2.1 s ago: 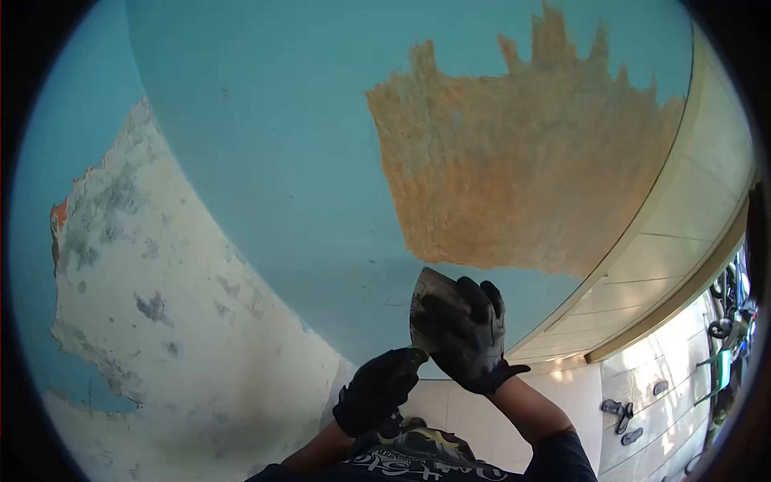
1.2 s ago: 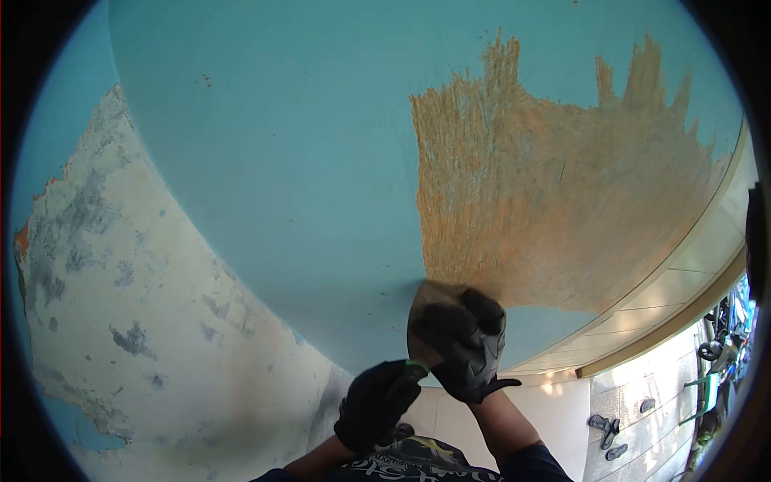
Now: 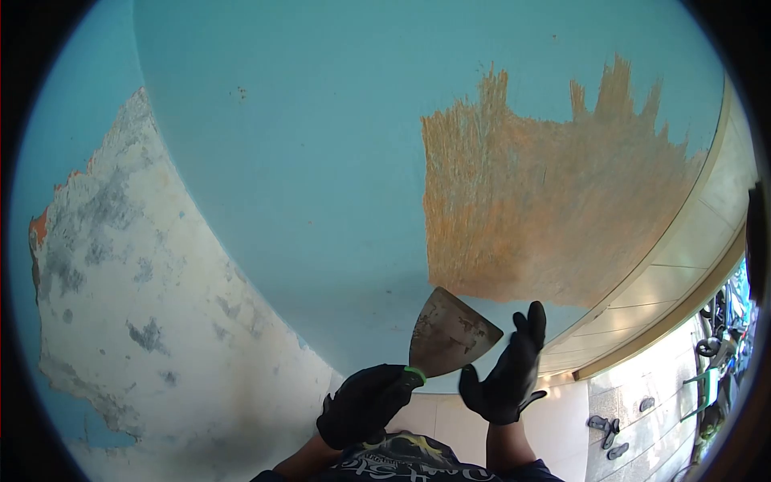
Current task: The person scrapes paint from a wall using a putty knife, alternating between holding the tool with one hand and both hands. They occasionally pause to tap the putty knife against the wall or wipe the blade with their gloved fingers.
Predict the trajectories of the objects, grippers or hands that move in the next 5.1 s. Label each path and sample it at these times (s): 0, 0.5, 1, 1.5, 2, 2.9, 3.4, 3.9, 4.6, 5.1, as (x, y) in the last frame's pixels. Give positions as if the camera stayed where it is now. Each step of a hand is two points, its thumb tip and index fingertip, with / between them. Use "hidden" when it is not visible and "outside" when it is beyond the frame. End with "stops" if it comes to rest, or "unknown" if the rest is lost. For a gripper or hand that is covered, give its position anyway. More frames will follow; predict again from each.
putty knife with green and black handle: (443, 342) (425, 339) (421, 337) (426, 327) (423, 330) (418, 334) (423, 314) (418, 332) stops
left hand: (405, 389)/(412, 375) (404, 387)/(408, 371) (401, 379)/(405, 373) (401, 369)/(411, 363) (400, 374)/(408, 375) (398, 368)/(398, 382) (400, 347)/(406, 359) (399, 362)/(399, 377) (401, 362)/(407, 366) (402, 360)/(405, 366)
right hand: (479, 362)/(513, 325) (436, 339)/(422, 323) (429, 342)/(417, 325) (434, 325)/(420, 312) (430, 336)/(416, 321) (425, 334)/(413, 319) (424, 315)/(416, 299) (420, 329)/(409, 316) stops

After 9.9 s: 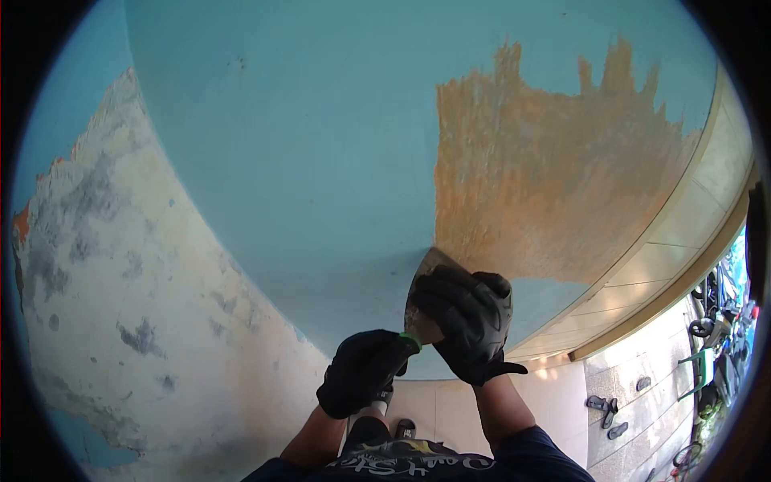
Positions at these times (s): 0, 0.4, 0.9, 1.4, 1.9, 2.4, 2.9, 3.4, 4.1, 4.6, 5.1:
putty knife with green and black handle: (428, 311) (430, 305) (430, 297) (424, 299) (424, 310) (425, 303) (424, 312) (424, 315) (431, 277) (465, 408) (459, 349)
left hand: (402, 347)/(410, 353) (403, 342)/(408, 355) (407, 341)/(412, 353) (396, 335)/(402, 350) (393, 348)/(402, 354) (392, 340)/(403, 344) (388, 342)/(392, 347) (389, 347)/(398, 355) (395, 341)/(409, 337) (462, 443)/(464, 422) (463, 340)/(482, 329)
right hand: (428, 311)/(422, 294) (429, 309)/(423, 292) (432, 301)/(423, 283) (426, 313)/(418, 293) (418, 317)/(417, 301) (424, 308)/(417, 287) (420, 315)/(418, 294) (418, 318)/(415, 297) (434, 279)/(437, 252) (452, 449)/(461, 421) (418, 429)/(441, 386)

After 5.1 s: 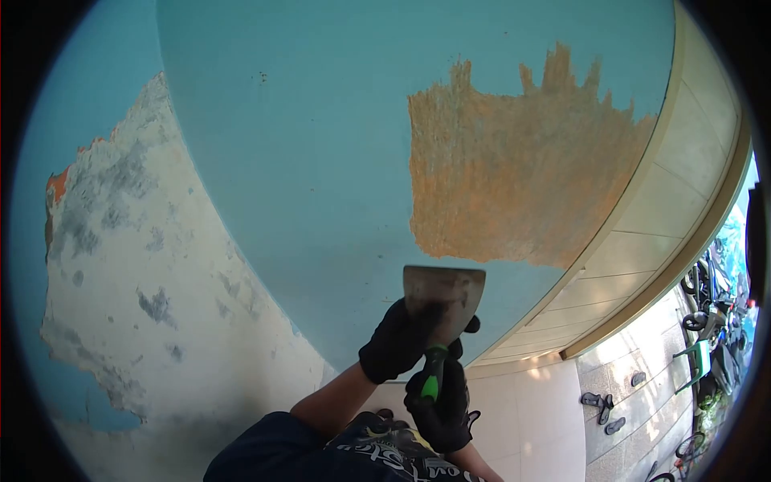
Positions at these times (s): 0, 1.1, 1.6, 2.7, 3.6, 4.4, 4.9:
putty knife with green and black handle: (441, 318) (441, 274) (443, 283) (445, 241) (450, 286) (443, 267) (469, 190)
left hand: (441, 303)/(460, 300) (443, 252)/(457, 263) (439, 242)/(461, 268) (446, 216)/(462, 241) (443, 242)/(464, 266) (441, 242)/(464, 267) (468, 166)/(489, 198)
right hand: (408, 398)/(428, 358) (400, 348)/(434, 308) (405, 358)/(425, 336) (399, 314)/(432, 276) (419, 369)/(436, 350) (406, 347)/(430, 309) (418, 287)/(452, 243)

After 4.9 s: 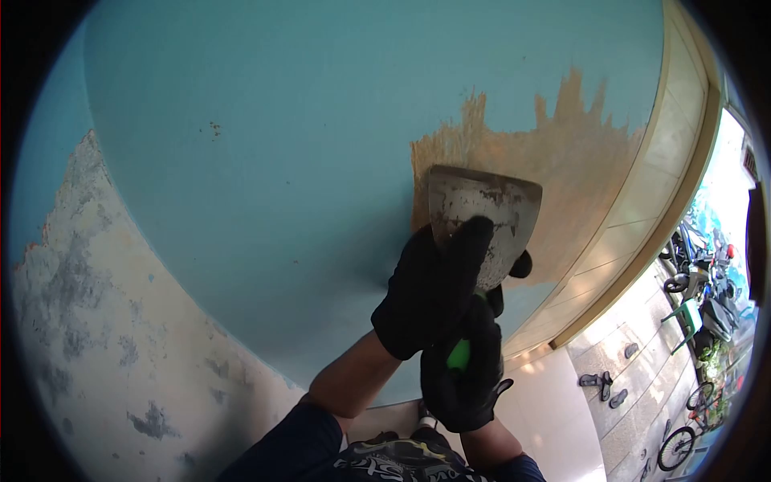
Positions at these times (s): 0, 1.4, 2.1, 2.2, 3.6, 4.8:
putty knife with green and black handle: (481, 245) (468, 318) (472, 263) (470, 289) (456, 315) (458, 274)
left hand: (487, 226)/(503, 251) (472, 297)/(487, 310) (479, 244)/(493, 254) (476, 264)/(494, 281) (455, 293)/(478, 310) (461, 246)/(484, 265)
right hand: (431, 348)/(466, 303) (434, 408)/(460, 363) (422, 364)/(460, 323) (425, 385)/(458, 339) (424, 402)/(449, 355) (425, 370)/(449, 320)

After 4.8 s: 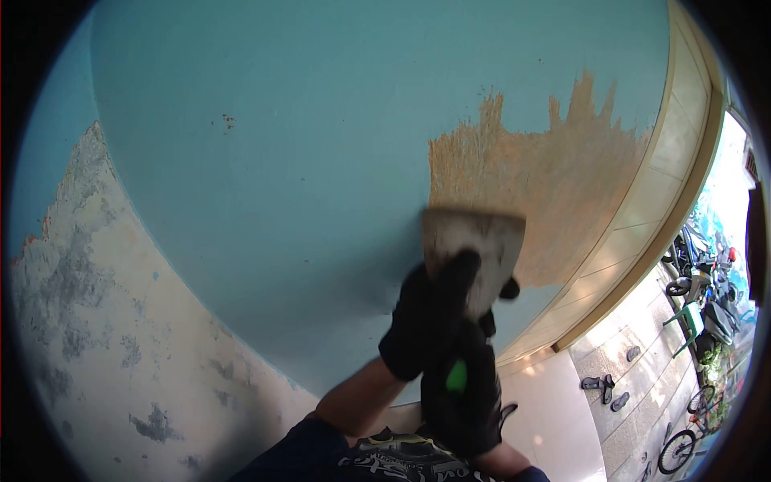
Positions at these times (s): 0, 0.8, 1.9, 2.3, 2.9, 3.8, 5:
putty knife with green and black handle: (471, 275) (475, 286) (482, 259) (495, 272) (485, 273) (489, 277) (501, 203)
left hand: (476, 246)/(497, 265) (479, 261)/(505, 282) (489, 230)/(512, 246) (505, 250)/(527, 258) (486, 245)/(520, 267) (495, 239)/(521, 257) (508, 156)/(537, 184)
right hand: (436, 371)/(461, 321) (439, 403)/(470, 340) (444, 369)/(477, 306) (454, 383)/(488, 320) (443, 391)/(474, 322) (451, 382)/(490, 324) (453, 338)/(492, 262)

